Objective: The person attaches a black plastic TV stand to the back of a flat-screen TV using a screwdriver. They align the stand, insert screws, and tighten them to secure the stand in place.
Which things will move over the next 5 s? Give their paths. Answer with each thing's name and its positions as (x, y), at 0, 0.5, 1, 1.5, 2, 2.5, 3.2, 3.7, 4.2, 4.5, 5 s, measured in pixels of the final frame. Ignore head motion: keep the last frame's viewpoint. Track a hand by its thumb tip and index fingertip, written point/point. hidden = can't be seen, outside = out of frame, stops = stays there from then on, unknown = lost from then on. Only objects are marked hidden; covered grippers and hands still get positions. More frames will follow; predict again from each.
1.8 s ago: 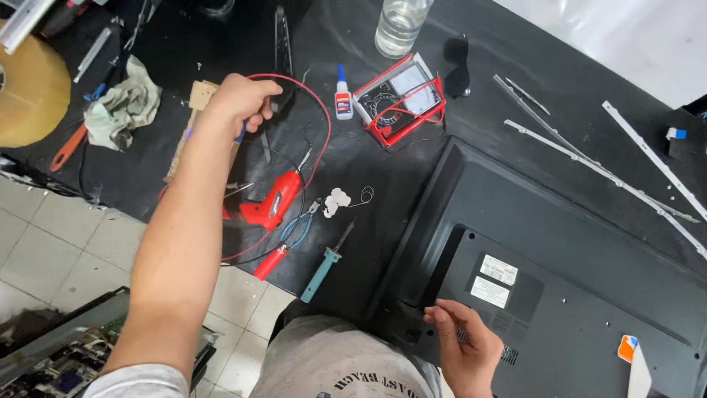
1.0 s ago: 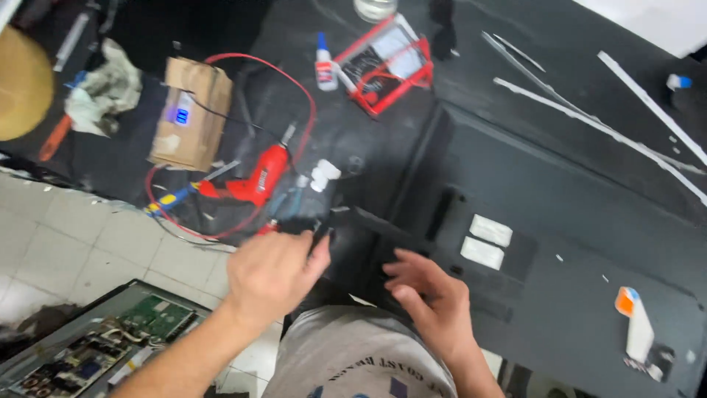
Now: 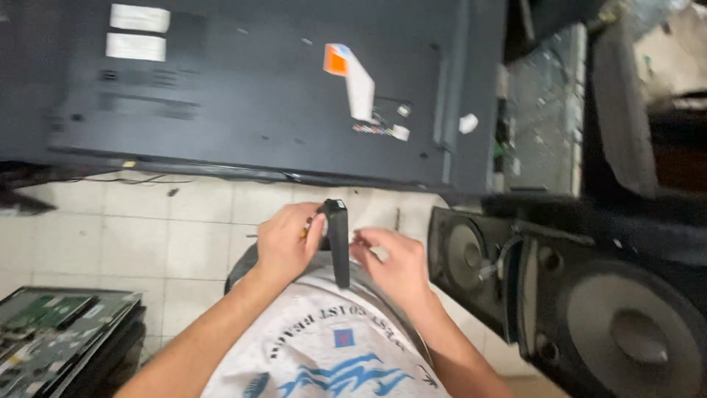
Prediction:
black plastic V-shaped TV stand leg: (336, 219) (397, 233) (418, 248) (440, 281) (422, 270) (412, 203) (411, 192) (406, 194) (409, 195) stops
blue and yellow screwdriver: (300, 230) (320, 227) (354, 253) (394, 284) (375, 277) hidden hidden hidden hidden (384, 207) (381, 209)
black flat-screen TV: (254, 88) (254, 88) (254, 88) (254, 88) (254, 88) (254, 88) (254, 88) (254, 88) (254, 88) (254, 88) (315, 134)
left hand: (323, 216)/(320, 207) (382, 229)/(382, 221) (397, 247)/(398, 236) (410, 260)/(412, 253) (393, 259)/(393, 250) (399, 204)/(399, 200) (401, 196)/(400, 190) (411, 198)/(413, 200) (405, 196)/(409, 191) (402, 198)/(403, 191) (401, 200)/(400, 194)
right hand: (353, 245)/(357, 235) (403, 238)/(410, 225) (419, 244)/(423, 236) (449, 276)/(443, 273) (427, 265)/(423, 257) (418, 202)/(420, 195) (422, 192)/(421, 185) (423, 191)/(421, 186) (426, 191)/(423, 189) (426, 183)/(443, 171) (422, 182)/(436, 164)

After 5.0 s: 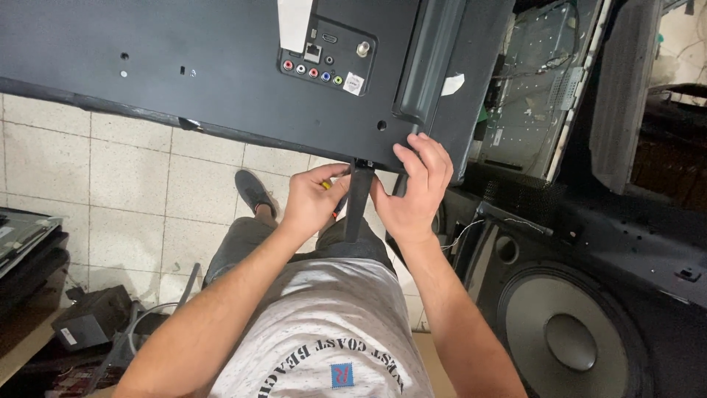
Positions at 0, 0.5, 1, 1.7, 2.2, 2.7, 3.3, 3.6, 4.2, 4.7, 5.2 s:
black plastic V-shaped TV stand leg: (360, 182) (366, 180) (367, 180) (364, 180) (342, 194) (355, 185) (344, 192) (349, 180) (346, 189) (353, 189) (352, 194)
blue and yellow screwdriver: (325, 185) (322, 188) (322, 193) (324, 193) (331, 218) (299, 221) hidden hidden hidden hidden (320, 205)
black flat-screen TV: (243, 69) (244, 66) (243, 57) (241, 62) (238, 81) (238, 81) (260, 99) (339, 127) (351, 147) (327, 133) (266, 100)
left hand: (351, 177)/(352, 169) (350, 184)/(348, 176) (348, 179)/(344, 172) (349, 180)/(346, 174) (363, 215)/(367, 216) (333, 205)/(305, 182) (328, 194)/(331, 183) (338, 190)/(343, 182) (337, 191)/(336, 178) (340, 188)/(339, 181) (341, 196)/(340, 178)
right hand: (378, 163)/(397, 147) (367, 158)/(397, 124) (374, 159)/(395, 123) (382, 164)/(394, 122) (354, 207)/(373, 196) (375, 199)/(381, 195) (372, 175)/(386, 114) (381, 175)/(385, 126) (345, 194)/(382, 147) (356, 178)/(386, 142) (358, 180)/(393, 139)

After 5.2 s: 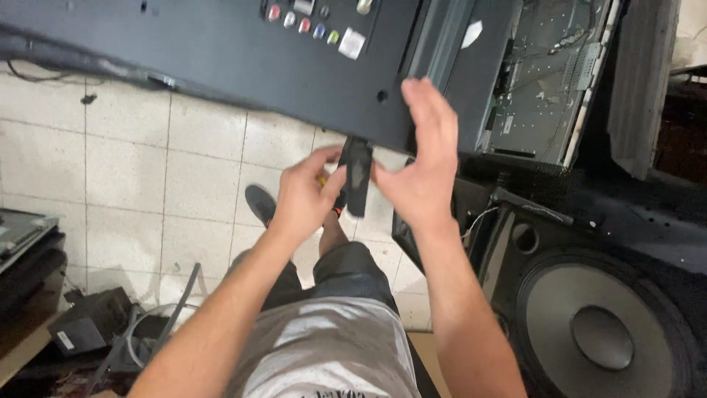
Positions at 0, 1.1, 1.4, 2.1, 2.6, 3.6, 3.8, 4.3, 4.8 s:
blue and yellow screwdriver: (320, 180) (320, 172) (317, 172) (317, 173) (315, 172) (314, 174) (314, 174) (328, 174) (286, 185)
black flat-screen TV: (254, 53) (267, 68) (269, 73) (293, 79) (279, 73) (279, 75) (278, 75) (277, 77) (278, 85)
left hand: (344, 169)/(343, 149) (343, 157)/(350, 149) (346, 160)/(348, 149) (345, 161)/(345, 150) (344, 161)/(344, 149) (342, 164)/(340, 154) (343, 164)/(340, 155) (352, 151)/(342, 141) (348, 163)/(344, 140)
right hand: (364, 143)/(405, 85) (370, 136)/(404, 82) (362, 133)/(402, 80) (378, 135)/(401, 79) (367, 133)/(404, 80) (388, 147)/(403, 84) (384, 147)/(405, 85) (371, 138)/(405, 82) (375, 140)/(404, 82)

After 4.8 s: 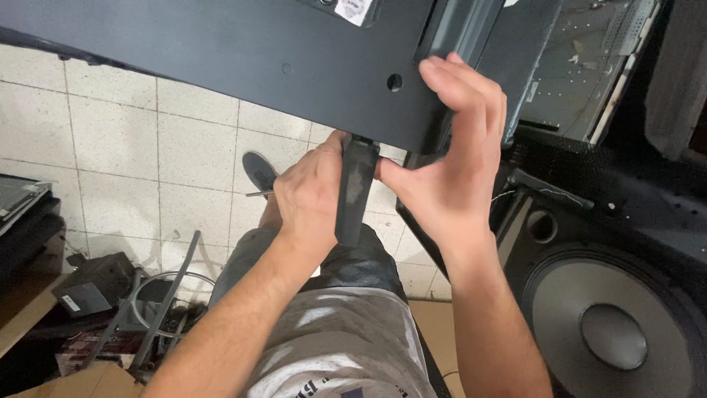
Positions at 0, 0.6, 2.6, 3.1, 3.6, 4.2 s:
black plastic V-shaped TV stand leg: (357, 171) (358, 163) hidden hidden hidden (372, 152)
blue and yellow screwdriver: (271, 192) (279, 196) hidden hidden outside (325, 179)
black flat-screen TV: (265, 53) (292, 58) outside outside outside outside
left hand: (348, 165)/(343, 135) (373, 161)/(355, 138) unknown

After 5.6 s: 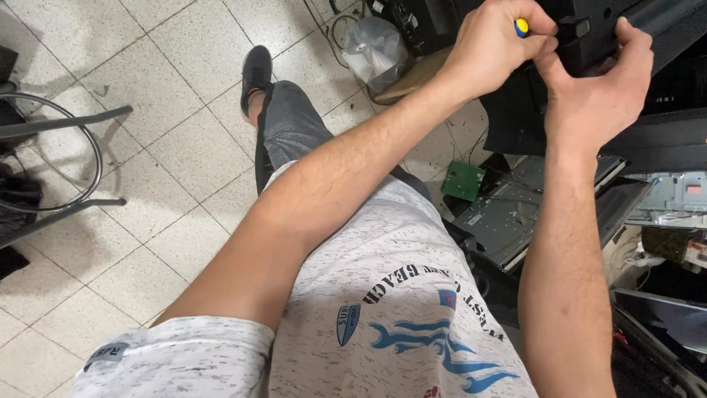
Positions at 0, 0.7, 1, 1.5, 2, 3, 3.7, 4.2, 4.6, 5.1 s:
black plastic V-shaped TV stand leg: (571, 33) (555, 43) (545, 47) (552, 43) (555, 48) (571, 36) (571, 28) (568, 30) (560, 30) (549, 38)
blue and yellow screwdriver: (520, 28) (515, 30) (520, 34) (536, 25) (507, 27) (438, 64) (497, 66) (515, 71) (532, 54) (516, 79)
black flat-screen TV: (624, 24) (567, 2) outside outside outside outside outside outside outside outside
left hand: (551, 42)/(549, 32) (545, 47)/(542, 38) (545, 38)/(549, 37) (567, 32)/(558, 37) (531, 55)/(527, 46) (427, 73)/(432, 62) (506, 66)/(498, 58) (521, 72)/(516, 58) (541, 49)/(513, 54) (526, 57)/(507, 101)
right hand: (544, 42)/(614, 26) (557, 52)/(645, 13) (549, 65)/(634, 14) (543, 63)/(637, 11) (559, 48)/(610, 10) (557, 31)/outside (558, 28)/outside (556, 29)/outside (556, 38)/(614, 0) (553, 47)/(616, 3)

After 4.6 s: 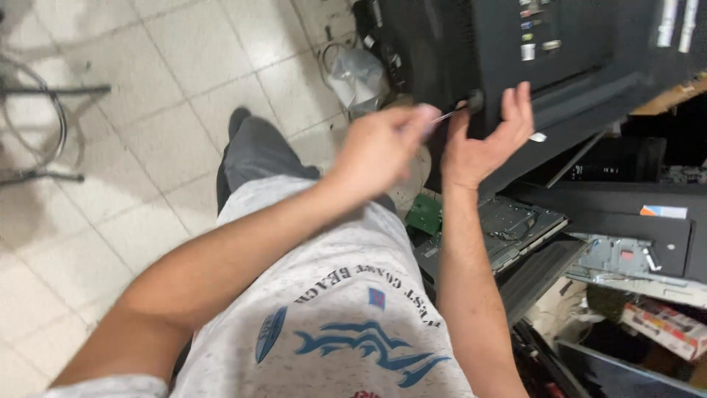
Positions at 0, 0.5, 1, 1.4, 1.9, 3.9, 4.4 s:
black plastic V-shaped TV stand leg: (472, 102) (460, 107) (452, 111) stops
blue and yellow screwdriver: (433, 118) (424, 136) (418, 148) (407, 148) (411, 131) (425, 128) (416, 131)
black flat-screen TV: (558, 55) (570, 21) outside outside outside outside outside
left hand: (434, 117)/(424, 115) (429, 120)/(417, 153) (440, 127)/(430, 156) (424, 134)/(422, 130) (430, 137)/(421, 123) (430, 133)/(426, 121) (425, 118)/(438, 140)
right hand: (470, 107)/(509, 88) (466, 114)/(510, 91) (456, 118)/(502, 94) stops

